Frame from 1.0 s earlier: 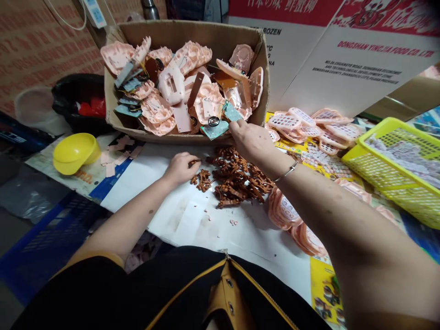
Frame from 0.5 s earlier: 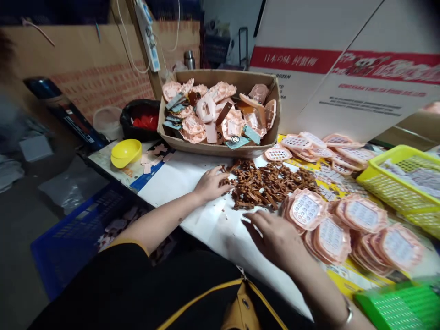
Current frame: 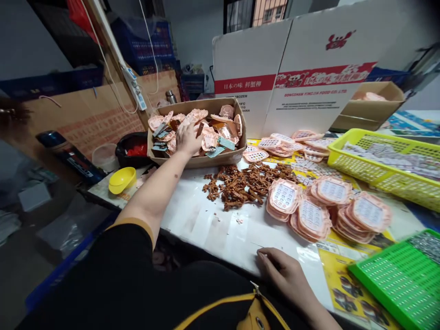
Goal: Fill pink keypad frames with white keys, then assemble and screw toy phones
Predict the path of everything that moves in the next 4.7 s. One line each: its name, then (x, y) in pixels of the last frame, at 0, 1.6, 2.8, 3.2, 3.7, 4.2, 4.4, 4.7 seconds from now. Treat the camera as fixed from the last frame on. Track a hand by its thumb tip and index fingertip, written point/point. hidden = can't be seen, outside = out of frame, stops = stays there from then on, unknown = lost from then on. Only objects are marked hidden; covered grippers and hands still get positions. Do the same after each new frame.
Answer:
pink toy phone back shell: hidden (235, 154) (239, 207) (231, 223) (225, 226) stops
green and brown circuit board: hidden (254, 183) (253, 220) (263, 219) (259, 219) (249, 214) stops
small round black speaker: hidden hidden (242, 243) (261, 241) (252, 241) (239, 232) stops
left hand: (201, 138)/(197, 126) (243, 168)/(235, 160) (238, 221)/(241, 192) (229, 211)/(240, 195) (222, 205)/(231, 207) (217, 199)/(229, 212) (221, 207)/(227, 208) (220, 218)/(228, 202)
right hand: (261, 258)/(256, 261) (262, 250)/(255, 228) (257, 219)/(249, 211) (267, 221)/(262, 216) (257, 221)/(267, 225) (250, 219)/(256, 215) (249, 224)/(253, 216) (249, 229)/(253, 215)

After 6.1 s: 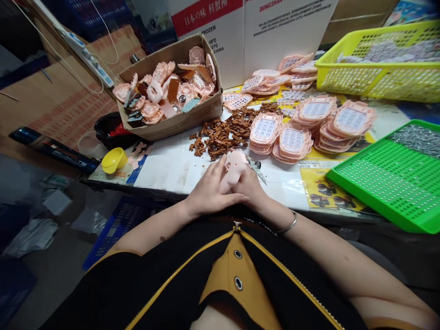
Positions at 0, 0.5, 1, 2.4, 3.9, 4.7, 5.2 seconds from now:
pink toy phone back shell: (233, 171) (203, 164) (199, 167) (208, 178) (215, 185) (204, 173) (220, 179)
green and brown circuit board: (257, 172) (223, 185) (221, 186) (225, 193) (234, 193) (230, 186) (242, 210)
small round black speaker: (258, 165) (233, 183) (233, 182) (224, 178) (228, 177) (239, 178) (233, 174)
left hand: (248, 202)/(235, 161) (217, 178)/(210, 160) (210, 179)/(205, 166) (212, 191)/(222, 172) (220, 201)/(232, 184) (216, 193)/(210, 156) (226, 205)/(240, 169)
right hand: (223, 175)/(222, 169) (233, 208)/(227, 210) (234, 186)/(232, 181) (231, 182)/(230, 174) (239, 184)/(227, 178) (244, 184)/(238, 176) (240, 183)/(233, 175)

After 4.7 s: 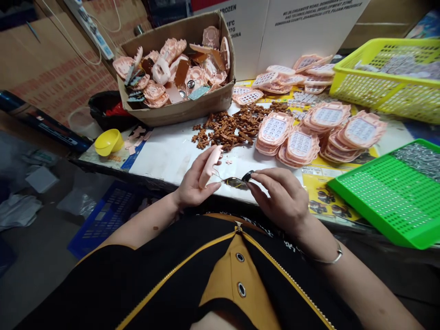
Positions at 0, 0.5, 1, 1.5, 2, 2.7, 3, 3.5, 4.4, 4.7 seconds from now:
pink toy phone back shell: (210, 167) (228, 175) (233, 184) (229, 186) (230, 187) (237, 186) (247, 186) (277, 193) (296, 191) (308, 192)
green and brown circuit board: (236, 183) (249, 209) hidden hidden hidden (256, 191) (266, 188) (297, 200) (311, 198) hidden
small round black speaker: (247, 176) (246, 171) (240, 166) (234, 168) (236, 171) (241, 171) (253, 169) (287, 178) (309, 175) (324, 177)
left hand: (221, 189)/(218, 150) (233, 204)/(250, 167) (242, 207)/(246, 194) (239, 166)/(243, 167) (240, 168)/(241, 172) (249, 168)/(246, 173) (261, 167)/(256, 173) (301, 180)/(286, 180) (324, 182)/(302, 176) (328, 182)/(328, 179)
right hand: (251, 183)/(249, 174) (251, 182)/(248, 173) (243, 172)/(241, 165) (241, 172)/(235, 164) (249, 168)/(248, 170) (291, 169)/(286, 169) (346, 191)/(335, 190) outside outside outside

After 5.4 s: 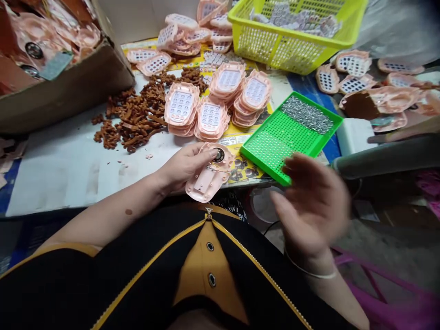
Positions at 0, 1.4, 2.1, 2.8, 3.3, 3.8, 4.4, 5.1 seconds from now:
pink toy phone back shell: (209, 172) (158, 191) (164, 193) (162, 192) (162, 192) (158, 192) (161, 189) (160, 185)
green and brown circuit board: hidden (171, 152) (164, 159) (167, 161) (157, 160) (165, 160) (161, 182) (165, 186)
small round black speaker: (218, 155) (162, 172) (168, 174) (165, 175) (165, 174) (159, 175) (160, 169) (160, 167)
left hand: (224, 154)/(223, 157) (170, 177)/(172, 177) (173, 176)/(171, 178) (170, 183)/(173, 179) (169, 174)/(173, 177) (167, 181)/(172, 179) (166, 179)/(169, 175) (164, 177)/(173, 167)

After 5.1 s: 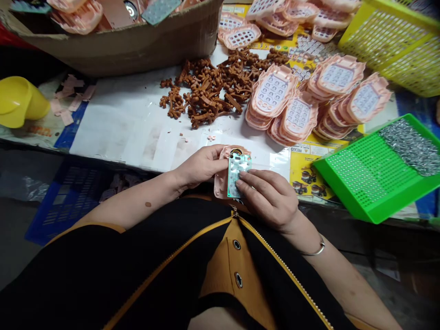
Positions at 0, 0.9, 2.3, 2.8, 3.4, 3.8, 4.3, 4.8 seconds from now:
pink toy phone back shell: (229, 171) (233, 174) (227, 180) (230, 179) (233, 173) (239, 160) (232, 162) (232, 159)
green and brown circuit board: (239, 175) (239, 175) (231, 183) (233, 184) (236, 180) (245, 170) (234, 166) (234, 159)
left hand: (239, 165)/(250, 157) (244, 165)/(249, 157) (241, 176)/(240, 170) (244, 177)/(245, 172) (249, 169)/(253, 162) (248, 167)/(253, 159) (247, 155)/(248, 151) (249, 155)/(250, 148)
right hand: (243, 190)/(233, 187) (240, 192)/(230, 190) (241, 162)/(235, 156) (244, 163)/(245, 167) (251, 161)/(252, 165) (255, 159)/(250, 161) (243, 163)/(245, 145) (231, 171)/(241, 137)

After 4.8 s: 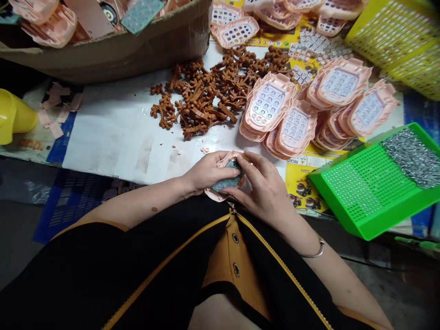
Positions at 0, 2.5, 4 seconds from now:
pink toy phone back shell: (224, 177) (310, 201) (307, 202)
green and brown circuit board: (227, 178) (311, 201) (309, 202)
left hand: (241, 174)/(244, 165) (328, 217)/(320, 195) (321, 215)/(321, 194)
right hand: (223, 190)/(233, 156) outside unknown

